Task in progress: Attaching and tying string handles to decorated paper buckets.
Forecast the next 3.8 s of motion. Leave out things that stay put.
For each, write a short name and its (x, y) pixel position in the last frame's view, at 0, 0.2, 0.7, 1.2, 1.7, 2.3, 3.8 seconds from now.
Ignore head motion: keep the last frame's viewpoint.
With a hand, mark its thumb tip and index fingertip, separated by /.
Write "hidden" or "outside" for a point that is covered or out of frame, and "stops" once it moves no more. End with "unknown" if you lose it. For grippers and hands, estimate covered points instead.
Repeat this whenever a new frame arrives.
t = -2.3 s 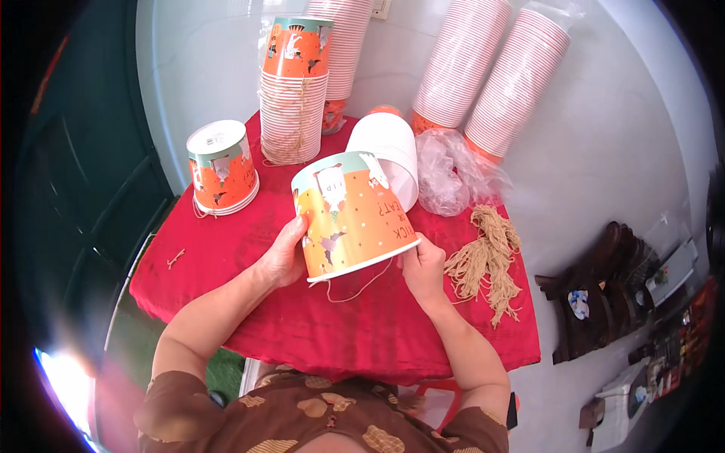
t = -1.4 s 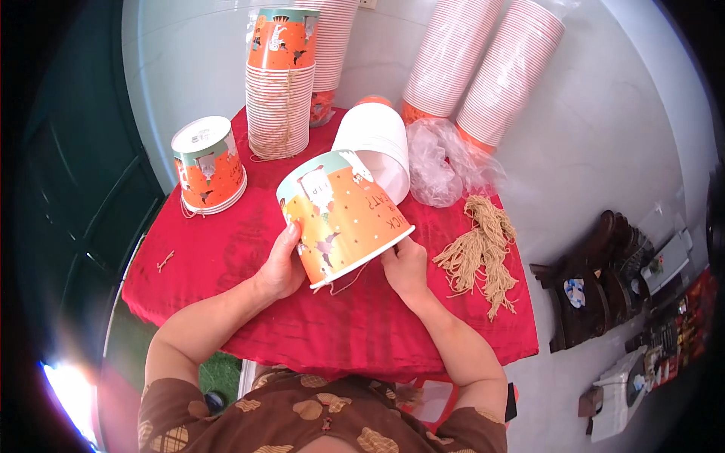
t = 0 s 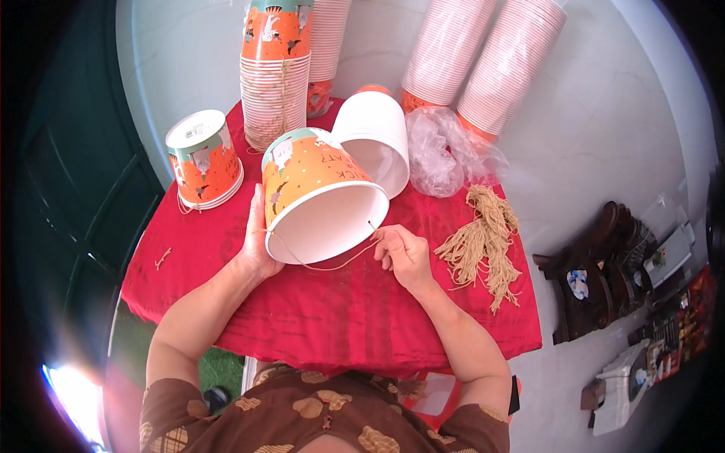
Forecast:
orange decorated paper bucket: (322, 195) (322, 195) (326, 197) (311, 187) (310, 186) (312, 187) (338, 194)
twine string handle: (325, 268) (326, 267) (327, 268) (336, 253) (355, 221) (354, 222) (348, 266)
left hand: (253, 182)/(303, 182) (254, 183)/(302, 182) (260, 186)/(307, 187) (253, 188)/(290, 178) (260, 192)/(296, 181) (265, 190)/(297, 179) (282, 194)/(313, 192)
right hand: (383, 235)/(376, 238) (384, 233)/(379, 234) (378, 237)/(379, 242) (372, 240)/(372, 239) (303, 253)/(309, 247) (309, 249)/(314, 251) (382, 226)/(385, 222)

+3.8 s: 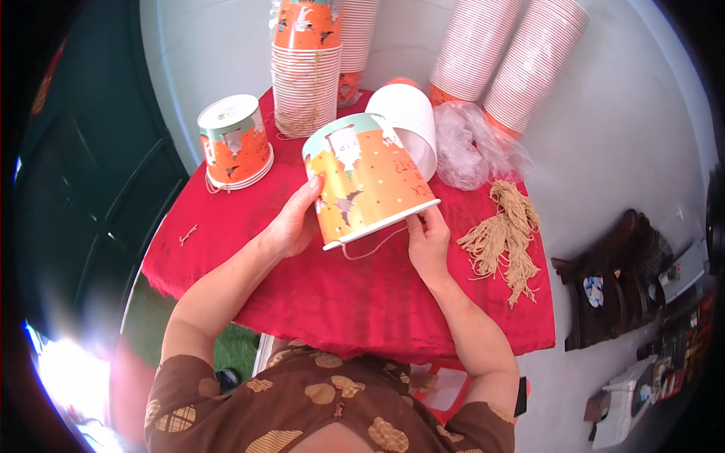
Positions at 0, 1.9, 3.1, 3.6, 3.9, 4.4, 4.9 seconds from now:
orange decorated paper bucket: (367, 179) (230, 113) (234, 129) (234, 131) stops
twine string handle: (372, 250) (207, 181) (210, 188) stops
left hand: (314, 174)/(342, 176) (204, 118)/(204, 99) (218, 141)/(210, 117) (218, 142)/(208, 119) stops
right hand: (408, 213)/(410, 210) (393, 230)/(391, 234) stops

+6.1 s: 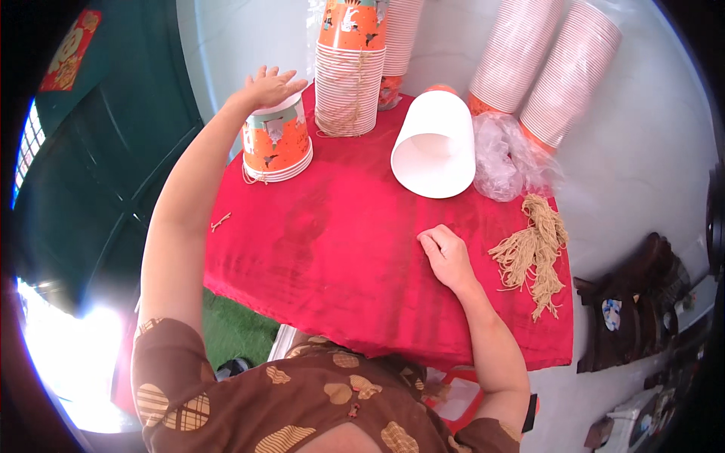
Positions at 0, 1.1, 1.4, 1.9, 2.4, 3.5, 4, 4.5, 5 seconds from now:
orange decorated paper bucket: (433, 165) (433, 165) (433, 165) (433, 165) (433, 165) (426, 170) (426, 171) (421, 177) (396, 212)
left hand: (305, 86)/(290, 73) (303, 102)/(289, 87) (304, 102)/(290, 87) (304, 107)/(296, 90) (295, 98)/(292, 88) (386, 165)/(380, 168) (386, 166)/(381, 167) (383, 178)/(379, 181) (349, 185)/(339, 196)
right hand: (423, 238)/(423, 238) (417, 240)/(418, 238) (418, 240)/(418, 239) (419, 241)/(419, 240) (419, 241)/(419, 241) (455, 186)/(463, 192) (457, 189)/(464, 197) (451, 202)/(456, 207) (451, 264)/(454, 267)

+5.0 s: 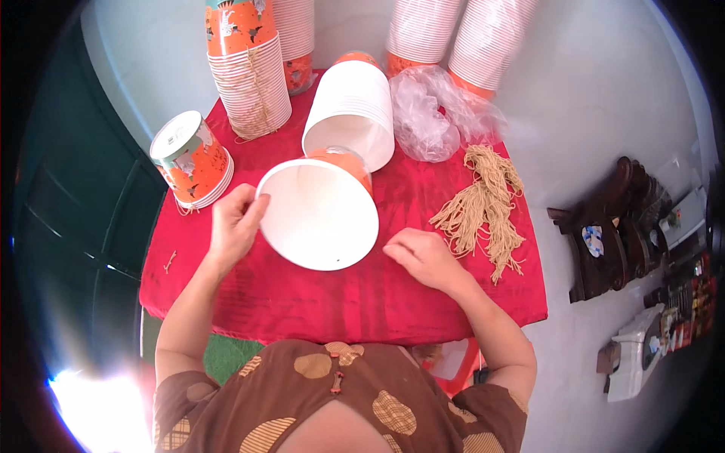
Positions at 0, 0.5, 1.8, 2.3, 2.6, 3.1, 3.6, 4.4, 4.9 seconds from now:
orange decorated paper bucket: (319, 208) (281, 208) (283, 203) stops
piece of twine: hidden hidden (404, 240) (398, 261) (396, 269) (341, 255) (331, 241) (404, 247) (403, 247)
left hand: (265, 196)/(260, 209) (224, 196)/(229, 213) (336, 297)/(328, 286) (320, 286)/(316, 295) (311, 290)/(310, 294) (275, 273)/(275, 277) (255, 257)/(255, 261) (302, 231)/(319, 218) (311, 230)/(315, 228)
right hand: (389, 247)/(395, 247) (460, 253)/(461, 248) (350, 283)/(354, 278) (342, 293)/(345, 288) (334, 299)/(336, 296) (348, 266)/(358, 271) (341, 248)/(348, 255) (333, 246)/(340, 251) (329, 245)/(337, 249)

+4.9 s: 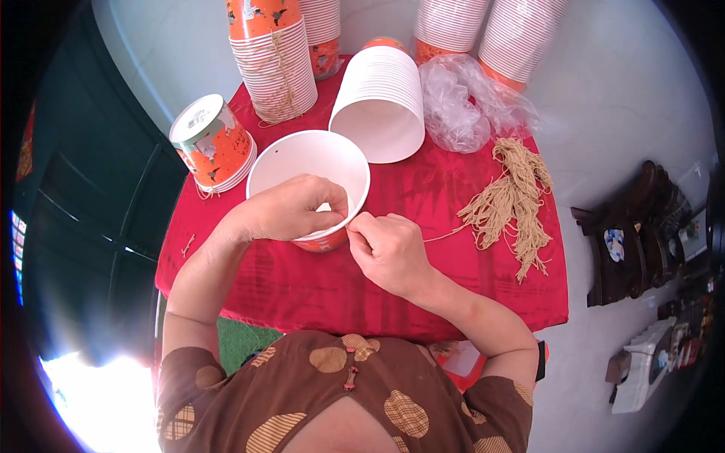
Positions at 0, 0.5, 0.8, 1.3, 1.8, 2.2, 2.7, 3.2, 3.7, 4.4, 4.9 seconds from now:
orange decorated paper bucket: (309, 183) (306, 183) (301, 175) (316, 178) (315, 179) (319, 178) stops
piece of twine: (431, 239) (447, 231) (443, 223) (435, 228) (433, 230) (425, 219) (432, 215) (418, 223) (376, 269) stops
left hand: (337, 218)/(340, 216) (326, 213)/(326, 218) (331, 219)/(328, 221) (349, 219)/(349, 221) (352, 214)/(351, 221) (349, 223)/(353, 219) (355, 223)/(355, 218) (358, 221)/(354, 218) (355, 217)/(353, 216) (352, 218)/(349, 215) (339, 217)/(347, 194)
right hand: (354, 233)/(362, 238) (355, 192)/(364, 219) (361, 195)/(365, 217) (361, 200)/(362, 212) (363, 211)/(370, 218) (364, 225)/(361, 224) (372, 210)/(369, 211) (350, 251)/(357, 250) (375, 202)/(372, 196) (374, 202)/(369, 197) (379, 216)/(367, 204)

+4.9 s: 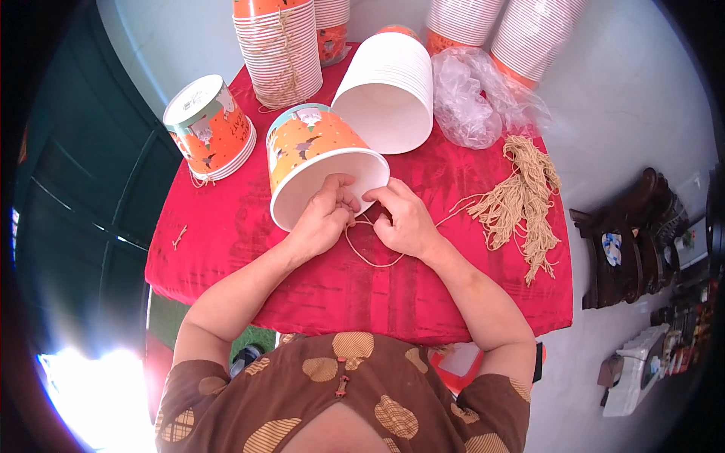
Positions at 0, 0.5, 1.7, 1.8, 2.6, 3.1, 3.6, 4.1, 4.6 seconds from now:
piece of twine: (379, 266) (380, 266) (379, 266) (379, 267) (380, 266) (382, 265) (372, 250) (373, 221) (354, 238)
left hand: (343, 211)/(352, 186) (344, 216)/(348, 173) (356, 207)/(357, 206) (357, 207)/(357, 205) (358, 210)/(355, 202) (356, 209)/(356, 206) (358, 215)/(359, 211) (359, 211)/(354, 213) (357, 208)/(352, 210)
right hand: (386, 211)/(373, 198) (361, 213)/(372, 207) (376, 219)/(380, 214) (375, 221)/(379, 215) (371, 209)/(368, 198) (373, 204)/(375, 202) (365, 218)/(364, 214) (381, 200)/(381, 196) (361, 265)/(353, 260)

